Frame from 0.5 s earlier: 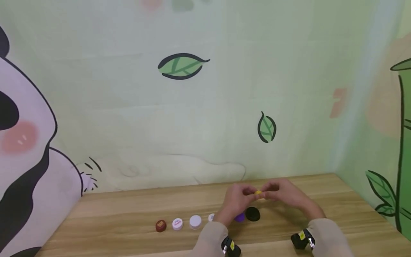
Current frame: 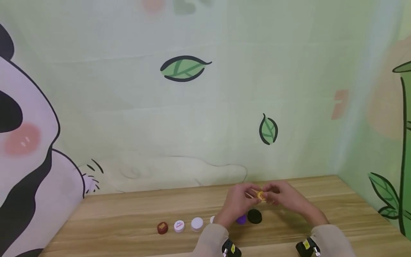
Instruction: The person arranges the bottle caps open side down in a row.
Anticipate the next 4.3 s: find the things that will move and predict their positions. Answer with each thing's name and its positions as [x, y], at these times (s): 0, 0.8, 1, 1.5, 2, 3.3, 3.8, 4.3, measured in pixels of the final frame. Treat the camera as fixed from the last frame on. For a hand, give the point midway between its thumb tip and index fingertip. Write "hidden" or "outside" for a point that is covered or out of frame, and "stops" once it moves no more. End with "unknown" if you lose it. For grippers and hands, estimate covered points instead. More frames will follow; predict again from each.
small orange-yellow bottle cap: [261, 196] [262, 198] [264, 199] [266, 203] [267, 208] [268, 214] stops
left hand: [254, 190] [255, 194] [255, 195] [258, 199] [259, 203] [260, 208] stops
right hand: [255, 189] [257, 194] [258, 195] [259, 199] [261, 203] [263, 208] stops

